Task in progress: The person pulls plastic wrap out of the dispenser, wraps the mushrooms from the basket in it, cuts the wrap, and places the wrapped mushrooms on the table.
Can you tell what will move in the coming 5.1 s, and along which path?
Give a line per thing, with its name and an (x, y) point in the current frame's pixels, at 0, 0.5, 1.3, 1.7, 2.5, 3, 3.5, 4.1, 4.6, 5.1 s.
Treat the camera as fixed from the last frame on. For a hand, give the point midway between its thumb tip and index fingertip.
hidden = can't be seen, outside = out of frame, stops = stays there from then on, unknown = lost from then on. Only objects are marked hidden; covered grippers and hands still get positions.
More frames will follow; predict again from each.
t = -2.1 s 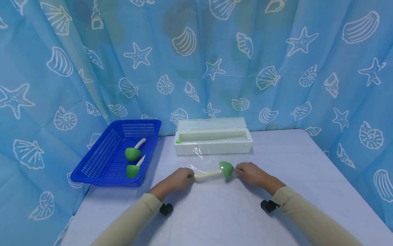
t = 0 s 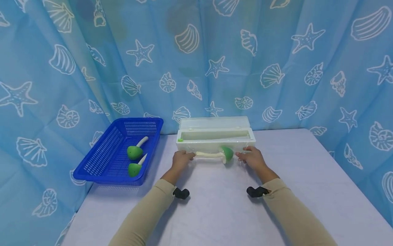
small green cutter slider: (181, 140) (181, 140) (181, 140) (181, 140) hidden hidden hidden (205, 140) (242, 139) (252, 139)
left hand: (196, 155) (197, 158) (189, 153) (188, 138) (188, 142) stops

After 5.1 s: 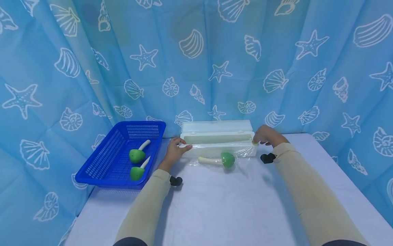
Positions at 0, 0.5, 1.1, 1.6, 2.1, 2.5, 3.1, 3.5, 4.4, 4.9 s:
clear plastic wrap sheet: (221, 156) (221, 156) (221, 156) (224, 157) (219, 160) (223, 164) (219, 170) (218, 161) (226, 163) (226, 169)
left hand: (192, 145) (193, 144) (194, 145) (194, 145) (194, 144) (193, 143) (193, 148) (198, 157) (209, 164) (210, 169)
right hand: (254, 140) (254, 141) (253, 143) (253, 147) (241, 162) (243, 149) (230, 156) (230, 152) (229, 151) (223, 150)

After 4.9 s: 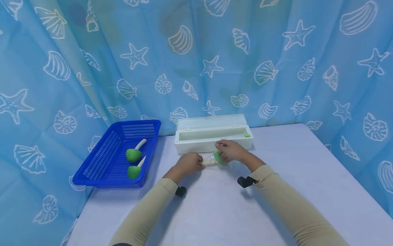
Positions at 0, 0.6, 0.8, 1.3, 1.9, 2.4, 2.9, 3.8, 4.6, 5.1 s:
green-capped toy mushroom: (214, 159) (215, 158) (217, 158) (215, 149) (217, 151) (226, 156) (225, 158) (224, 156) (222, 158) (219, 160)
clear plastic wrap sheet: (212, 159) (213, 158) (215, 158) (214, 148) (216, 151) (225, 156) (225, 158) (226, 157) (223, 158) (218, 160)
left hand: (207, 164) (211, 168) (211, 168) (209, 163) (216, 162) (216, 164) (220, 164) (212, 163) (218, 163) (216, 167)
right hand: (218, 144) (223, 148) (223, 147) (241, 136) (226, 140) (230, 141) (230, 142) (230, 139) (225, 144) (223, 148)

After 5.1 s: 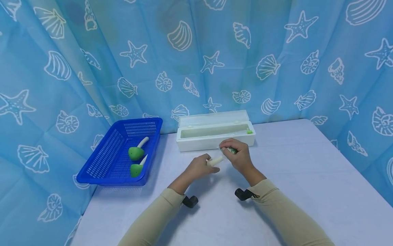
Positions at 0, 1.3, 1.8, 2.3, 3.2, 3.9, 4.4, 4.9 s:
green-capped toy mushroom: (221, 157) (221, 168) (228, 165) (226, 153) (220, 153) (254, 146) (285, 140) (301, 136)
clear plastic wrap sheet: (220, 158) (221, 169) (230, 165) (225, 153) (220, 154) (255, 147) (284, 141) (301, 137)
left hand: (217, 164) (216, 171) (216, 169) (217, 165) (221, 165) (203, 156) (183, 144) (181, 138)
right hand: (224, 146) (219, 155) (227, 149) unknown

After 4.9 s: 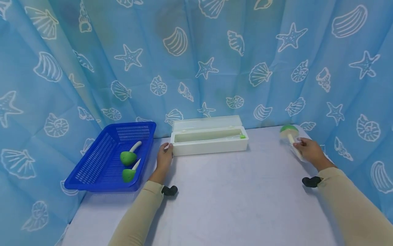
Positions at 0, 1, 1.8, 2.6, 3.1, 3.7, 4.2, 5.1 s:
green-capped toy mushroom: (292, 140) (305, 144) hidden (308, 145) stops
clear plastic wrap sheet: (292, 141) (305, 146) hidden (310, 147) stops
small green cutter slider: (243, 137) (243, 137) (243, 137) (242, 137) (219, 139) (194, 141) (172, 142) (172, 142)
left hand: (174, 142) (176, 144) (176, 145) (176, 144) (175, 145) (177, 146) (176, 147) (186, 140)
right hand: (296, 140) (312, 144) unknown

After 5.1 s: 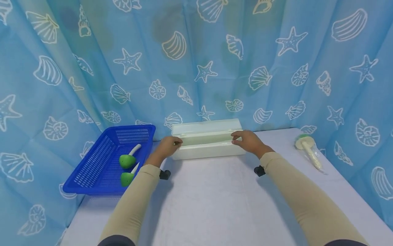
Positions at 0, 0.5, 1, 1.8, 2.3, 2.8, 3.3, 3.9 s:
clear plastic wrap sheet: (207, 142) (206, 140) (206, 137) (205, 133) (204, 131) (204, 128) (204, 130) (208, 141)
left hand: (185, 143) (185, 141) (184, 137) (180, 130) (178, 125) (178, 122) (178, 124) (183, 137)
right hand: (233, 138) (232, 136) (233, 134) (233, 126) (233, 123) (233, 120) (235, 122) (237, 133)

